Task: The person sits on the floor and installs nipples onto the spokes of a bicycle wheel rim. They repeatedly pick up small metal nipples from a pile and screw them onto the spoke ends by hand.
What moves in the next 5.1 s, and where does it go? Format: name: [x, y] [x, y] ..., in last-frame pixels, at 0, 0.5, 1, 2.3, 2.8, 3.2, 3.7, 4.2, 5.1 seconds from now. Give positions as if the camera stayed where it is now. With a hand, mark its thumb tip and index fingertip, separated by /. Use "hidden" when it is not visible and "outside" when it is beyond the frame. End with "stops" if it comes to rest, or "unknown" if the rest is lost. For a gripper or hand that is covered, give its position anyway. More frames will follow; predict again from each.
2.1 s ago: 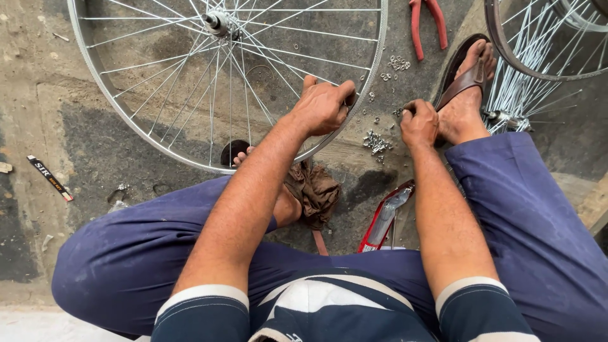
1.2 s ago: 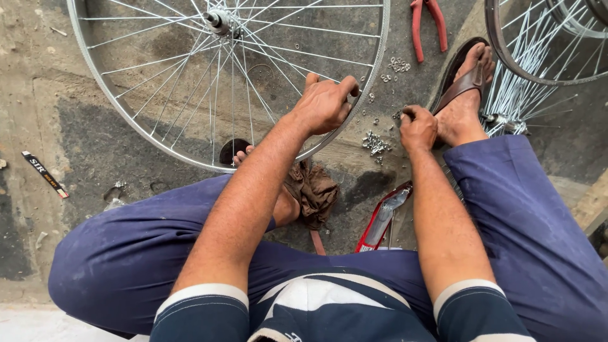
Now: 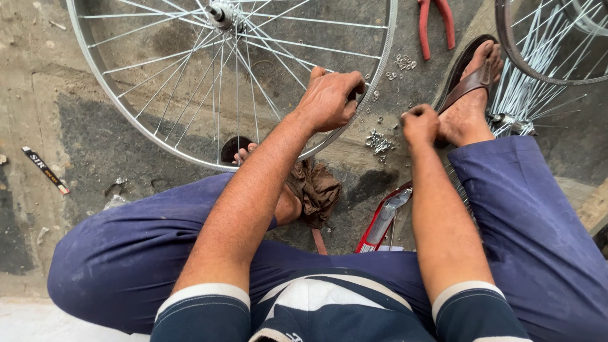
silver spoked bicycle wheel: [230, 22] [227, 21] [228, 22] [256, 15] [254, 29] [250, 22] [247, 7] outside [234, 4]
small metal spoke nipple: hidden hidden hidden [362, 120] [352, 124] [346, 115] [344, 117] [353, 112] hidden
left hand: [349, 101]/[359, 93] [347, 104]/[360, 96] [353, 100]/[354, 95] [282, 57]/[277, 58] [285, 66]/[295, 68] [291, 105]/[261, 80] [339, 103]/[329, 94] [334, 96]/[325, 88] [344, 92]/[344, 84]
right hand: [406, 116]/[410, 113] [401, 121]/[402, 112] [391, 126]/[398, 127] [365, 122]/[365, 115] [355, 125]/[354, 115] [349, 120]/[348, 110] [352, 122]/[352, 112] [351, 112]/[360, 109] [356, 111]/[355, 103]

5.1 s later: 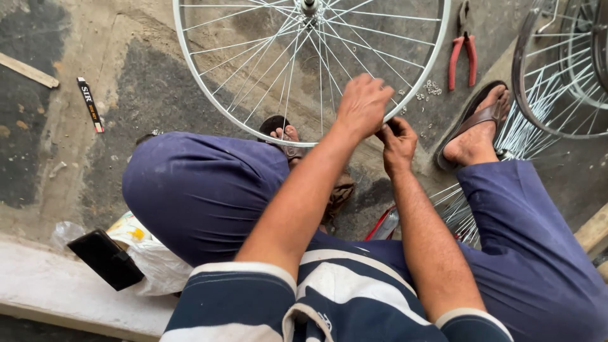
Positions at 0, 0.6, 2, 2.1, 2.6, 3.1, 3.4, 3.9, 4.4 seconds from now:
left hand: [379, 108]/[380, 102] [374, 124]/[380, 110] [371, 124]/[378, 117] [370, 127]/[375, 121] [368, 129]/[375, 120] [366, 125]/[375, 121] [364, 125]/[375, 122] [367, 125]/[374, 123] [371, 120]/[379, 116]
right hand: [383, 128]/[383, 121] [373, 132]/[374, 126] [377, 133]/[375, 129] [376, 133]/[374, 130] [374, 133]/[374, 130] [374, 133]/[374, 130] [372, 133]/[375, 134] [373, 130]/[375, 131] [374, 135]/[380, 129]

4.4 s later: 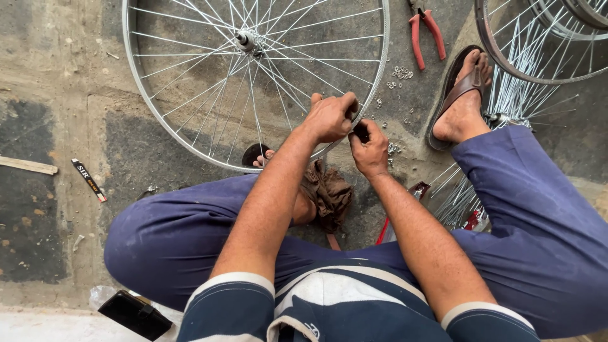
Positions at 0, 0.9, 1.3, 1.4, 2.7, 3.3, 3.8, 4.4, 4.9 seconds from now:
small metal spoke nipple: hidden hidden hidden hidden hidden [379, 103] [391, 112] [364, 128] [361, 128]
left hand: [344, 120]/[351, 113] [348, 115]/[356, 111] [347, 118]/[355, 114] [348, 117]/[354, 115] [341, 85]/[341, 84] [337, 106]/[334, 105] [336, 107]/[320, 107] [346, 114]/[339, 105] [348, 107]/[344, 100]
right hand: [352, 133]/[357, 125] [380, 118]/[374, 112] [381, 101]/[380, 101] [381, 102]/[380, 104] [382, 130]/[385, 126] [388, 103]/[387, 98] [397, 118]/[398, 105] [369, 129]/[370, 120] [366, 129]/[377, 117]

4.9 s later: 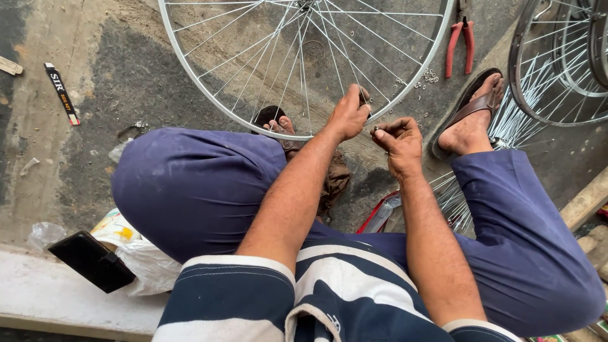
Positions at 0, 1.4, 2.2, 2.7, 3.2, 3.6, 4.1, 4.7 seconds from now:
silver spoked bicycle wheel: [305, 8] [308, 4] [308, 8] [322, 5] [320, 6] [319, 11] stops
left hand: [366, 105]/[363, 96] [370, 107]/[365, 95] [368, 115]/[364, 101] [370, 119]/[367, 106] [369, 121]/[366, 106] [370, 123]/[361, 109] [370, 121]/[358, 108] [374, 122]/[364, 105]
right hand: [379, 132]/[394, 125] [376, 127]/[382, 120] [371, 130]/[376, 123] [372, 134]/[377, 129] [373, 135]/[375, 131] [373, 136]/[374, 131] [374, 134]/[374, 130] [401, 110]/[404, 105]

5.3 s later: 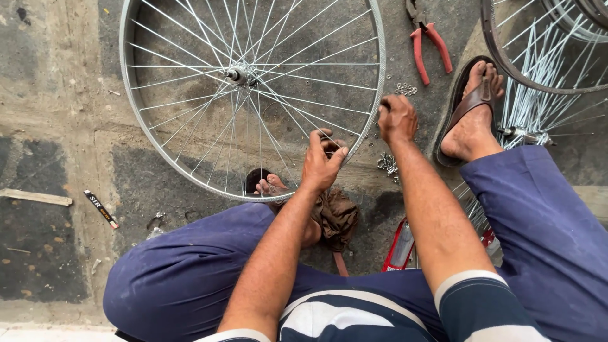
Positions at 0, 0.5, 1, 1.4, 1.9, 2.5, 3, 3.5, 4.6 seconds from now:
small metal spoke nipple: hidden hidden hidden hidden hidden [381, 142] [377, 148] [357, 163] [352, 158]
left hand: [345, 148]/[328, 132] [344, 149]/[328, 130] [344, 146]/[327, 125] [342, 142]/[325, 121] [342, 142]/[322, 124] [308, 123]/[301, 122] [262, 127]/[240, 116] [276, 107]/[271, 105] [301, 153]/[274, 134]
right hand: [383, 109]/[382, 107] [388, 118]/[390, 110] [393, 118]/[397, 112] [396, 142]/[390, 138] [379, 150]/[385, 146] [392, 145]/[390, 137] [384, 154]/[385, 145] [360, 166]/[358, 157] [356, 159]/[354, 151]

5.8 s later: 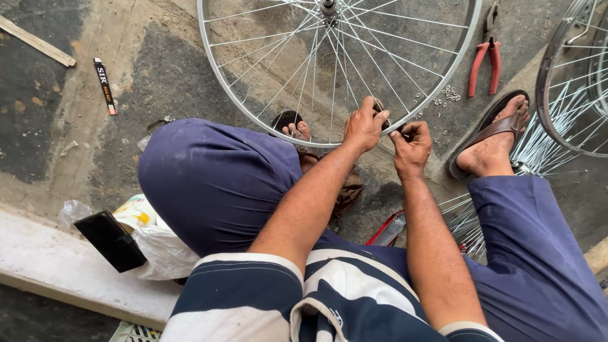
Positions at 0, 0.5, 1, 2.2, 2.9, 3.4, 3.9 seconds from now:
left hand: [385, 111]/[377, 108] [386, 111]/[378, 109] [391, 137]/[398, 124] [385, 125]/[395, 119] [382, 126]/[391, 122] [386, 123]/[396, 116] [379, 122]/[389, 120]
right hand: [391, 132]/[403, 131] [393, 132]/[404, 128] [393, 137]/[399, 132] [399, 138]/[401, 130] [373, 93]/[368, 63] [384, 126]/[386, 124] [409, 138]/[413, 129]

